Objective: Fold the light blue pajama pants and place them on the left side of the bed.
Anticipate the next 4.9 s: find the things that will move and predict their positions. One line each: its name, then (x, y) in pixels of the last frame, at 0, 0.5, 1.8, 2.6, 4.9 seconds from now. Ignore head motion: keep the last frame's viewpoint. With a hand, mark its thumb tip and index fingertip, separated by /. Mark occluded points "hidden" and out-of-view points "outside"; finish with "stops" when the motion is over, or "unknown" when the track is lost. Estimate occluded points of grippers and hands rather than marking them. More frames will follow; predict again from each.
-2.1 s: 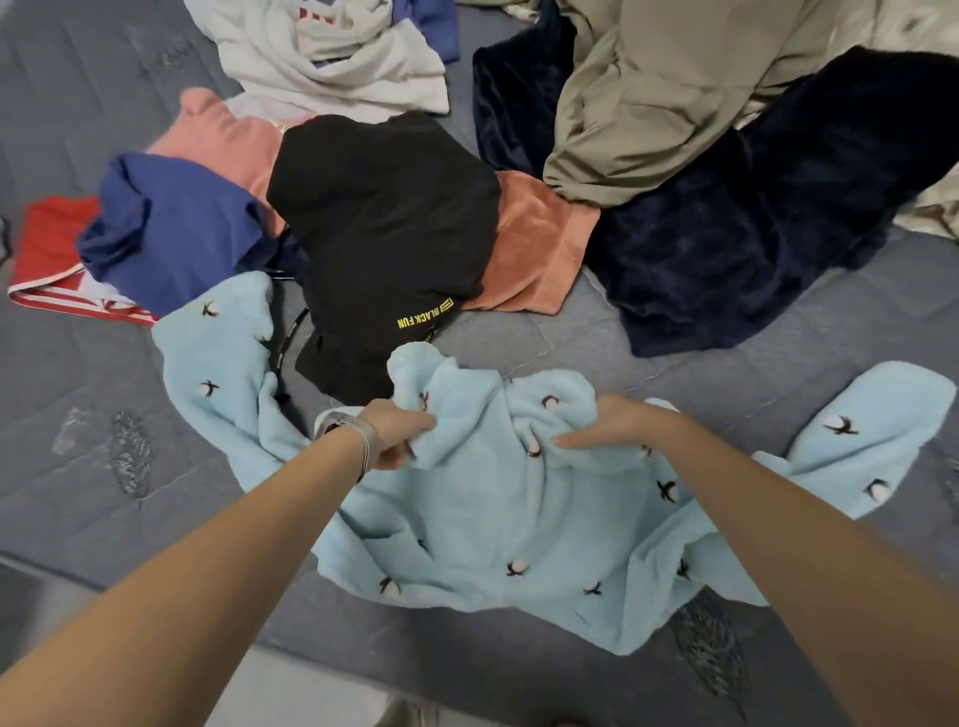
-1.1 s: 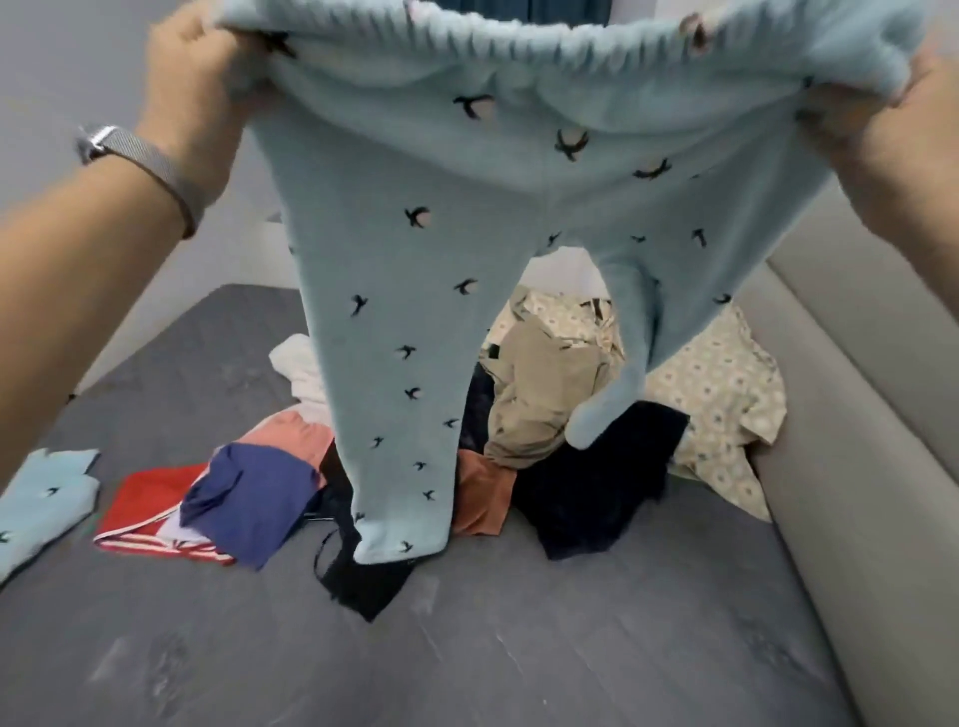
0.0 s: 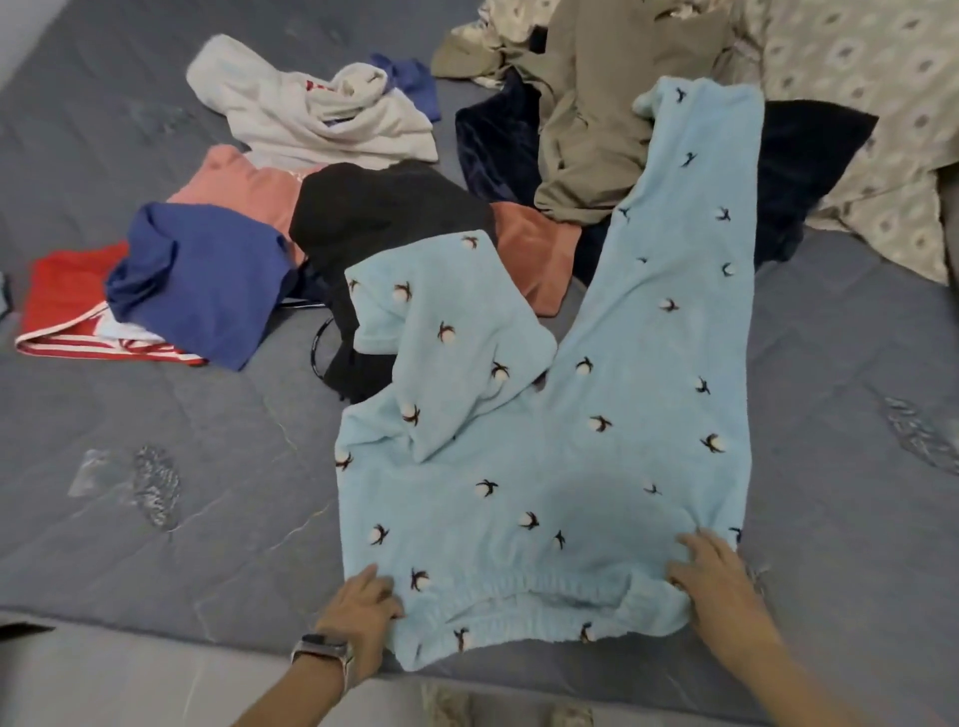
light blue pajama pants: (562, 427) (554, 432) outside (604, 325) (397, 170)
left hand: (387, 639)/(403, 620) (421, 636)/(435, 619) outside (468, 481)/(472, 474) unknown
right hand: (690, 646)/(673, 607) (636, 684)/(622, 594) outside (683, 511)/(660, 507) (589, 304)/(583, 118)

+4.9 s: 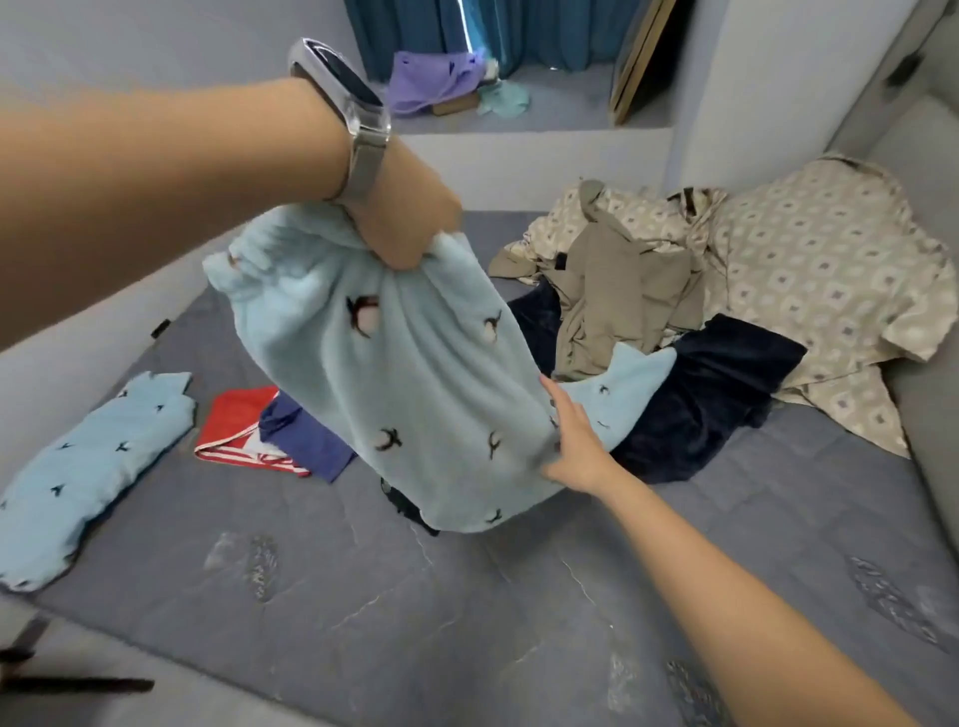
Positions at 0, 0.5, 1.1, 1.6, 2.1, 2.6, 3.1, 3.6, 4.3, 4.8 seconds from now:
light blue pajama pants: (442, 397) (404, 416) (436, 384) (525, 425) (567, 540) (570, 516) (596, 533) (626, 527) (667, 550) (623, 525)
right hand: (541, 469)/(536, 375) (455, 435)/(440, 393) (605, 382)/(608, 377) (726, 479)/(714, 458) (639, 637)/(629, 615) (712, 528)/(733, 525) (800, 510)/(858, 537) (894, 580)/(919, 593) (889, 606)/(898, 608) (859, 559)/(879, 569)

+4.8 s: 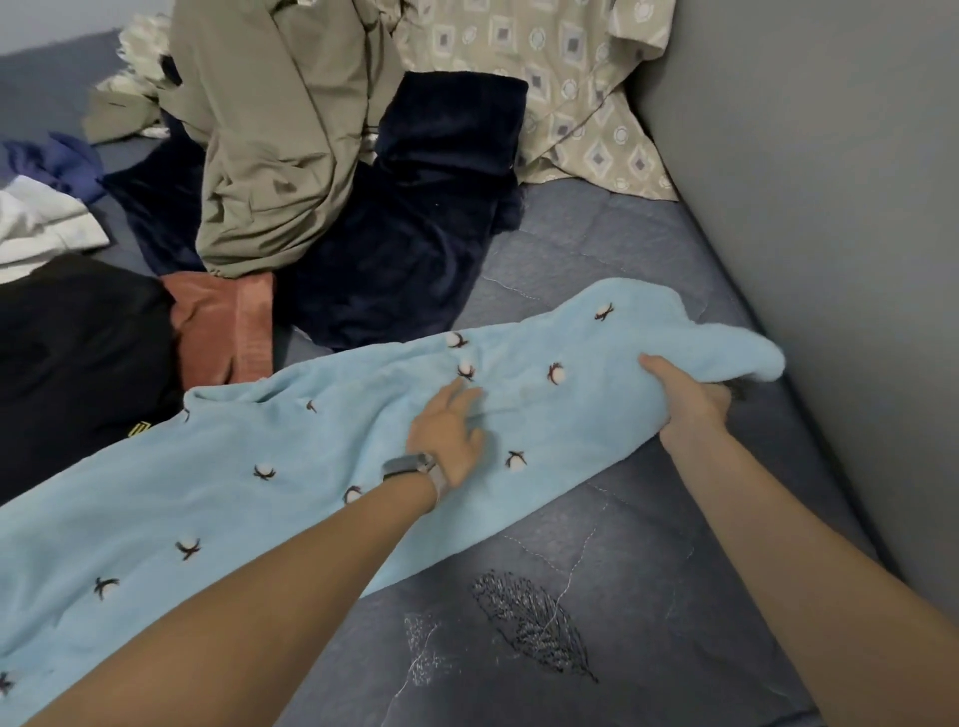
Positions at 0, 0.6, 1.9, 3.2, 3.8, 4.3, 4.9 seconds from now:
light blue pajama pants: (352, 450) (32, 589) outside outside (140, 528) (234, 503) (172, 551)
left hand: (474, 425)/(477, 382) (80, 617)/(82, 562) outside outside (345, 483)/(359, 433) (296, 483)/(254, 443) (226, 518)/(238, 516)
right hand: (642, 352)/(668, 350) (168, 514)/(143, 447) (203, 350)/(208, 273) (307, 535)/(310, 490) (446, 428)/(483, 399) (352, 460)/(363, 406) (362, 453)/(393, 447)

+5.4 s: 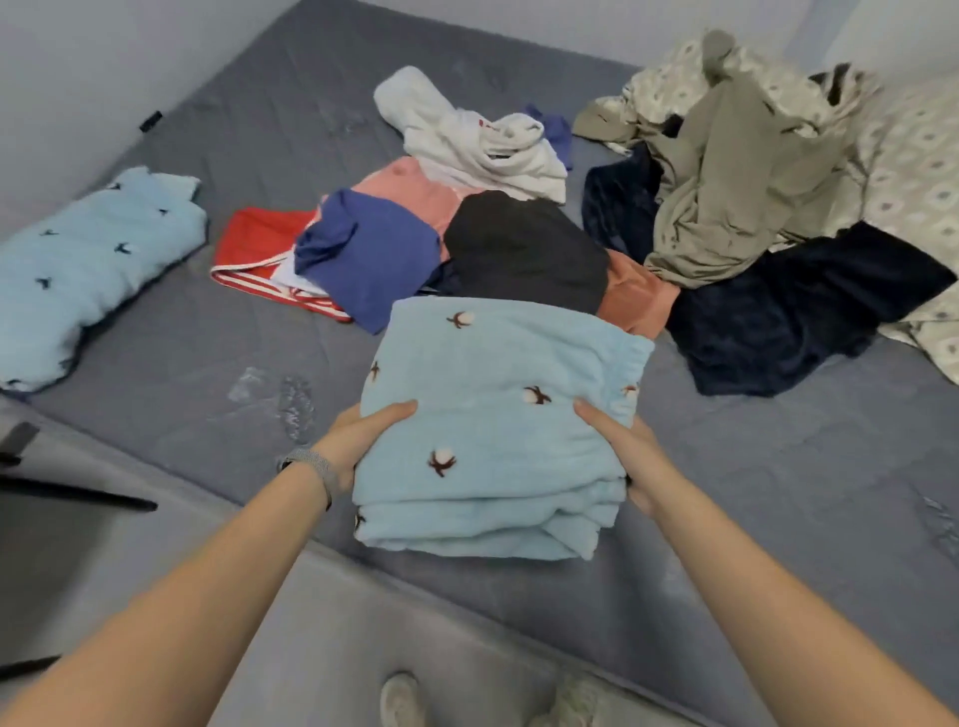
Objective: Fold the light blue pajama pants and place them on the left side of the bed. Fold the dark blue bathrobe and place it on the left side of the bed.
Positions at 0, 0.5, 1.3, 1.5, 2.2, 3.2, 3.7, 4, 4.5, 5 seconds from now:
light blue pajama pants: (494, 427) (183, 430) (38, 280) (35, 267) (104, 316) (67, 282) stops
left hand: (420, 404)/(417, 403) outside outside outside outside (24, 263)/(29, 225) (236, 301)/(268, 265) (389, 381)/(397, 348) (598, 455)/(599, 409) (697, 468)/(667, 425)
right hand: (574, 400)/(578, 390) (69, 352)/(150, 351) outside outside (45, 223)/(88, 222) (203, 258)/(232, 235) (443, 323)/(486, 299) (656, 428)/(690, 397) (863, 544)/(884, 518) (905, 498)/(899, 475)

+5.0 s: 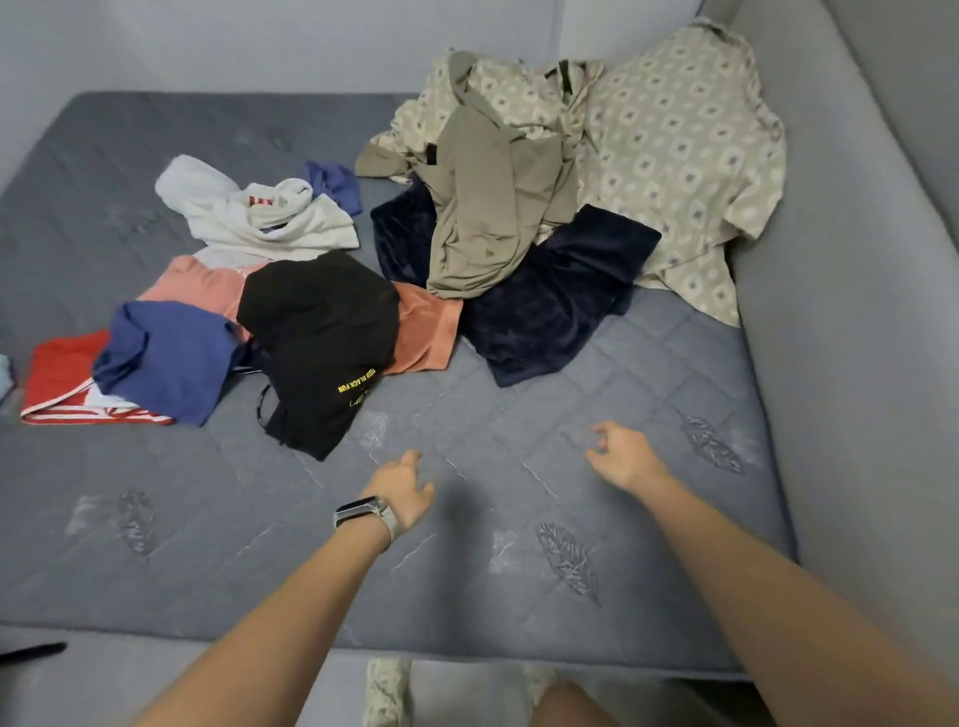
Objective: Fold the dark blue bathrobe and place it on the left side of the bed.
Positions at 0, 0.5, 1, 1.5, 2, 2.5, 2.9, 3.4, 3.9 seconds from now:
dark navy fleece robe top with white piping: (554, 295) (554, 295) (558, 296) (542, 303) (514, 340) (518, 344) (480, 278) (346, 241) (390, 264)
left hand: (429, 483)/(415, 450) (482, 456)/(468, 434) (440, 504)/(432, 487) (461, 507)/(458, 489) (460, 352)/(494, 371) (441, 246)/(454, 258) outside outside (39, 245)/(5, 222)
right hand: (590, 451)/(597, 431) (562, 406)/(562, 391) (527, 346)/(537, 357) (515, 358)/(522, 342) (498, 391)/(493, 369) (523, 397)/(558, 329) (446, 385)/(563, 275) (520, 140)/(503, 120) (506, 200)/(533, 187)

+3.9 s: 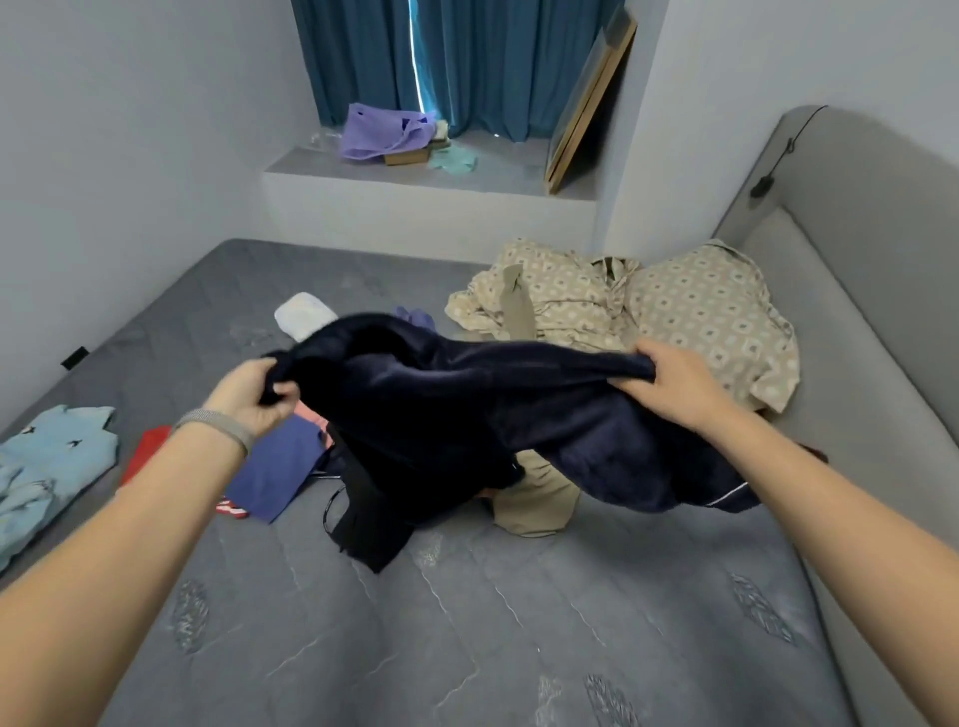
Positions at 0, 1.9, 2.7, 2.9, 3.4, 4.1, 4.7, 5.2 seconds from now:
dark navy fleece robe top with white piping: (487, 405) (427, 609) (444, 559) (481, 563) (524, 567) (558, 625) (561, 564) (529, 563)
left hand: (291, 376)/(284, 362) (229, 599)/(230, 606) (487, 561)/(494, 556) (504, 511)/(523, 512) (422, 484)/(408, 490) (434, 620)/(431, 510) (389, 449)/(381, 419) (322, 444)/(340, 432)
right hand: (612, 383)/(634, 378) (519, 694)/(521, 723) (506, 595)/(537, 558) (477, 693)/(515, 628) (591, 563)/(610, 567) (572, 512)/(567, 497) (802, 461)/(796, 439) (827, 497)/(800, 481)

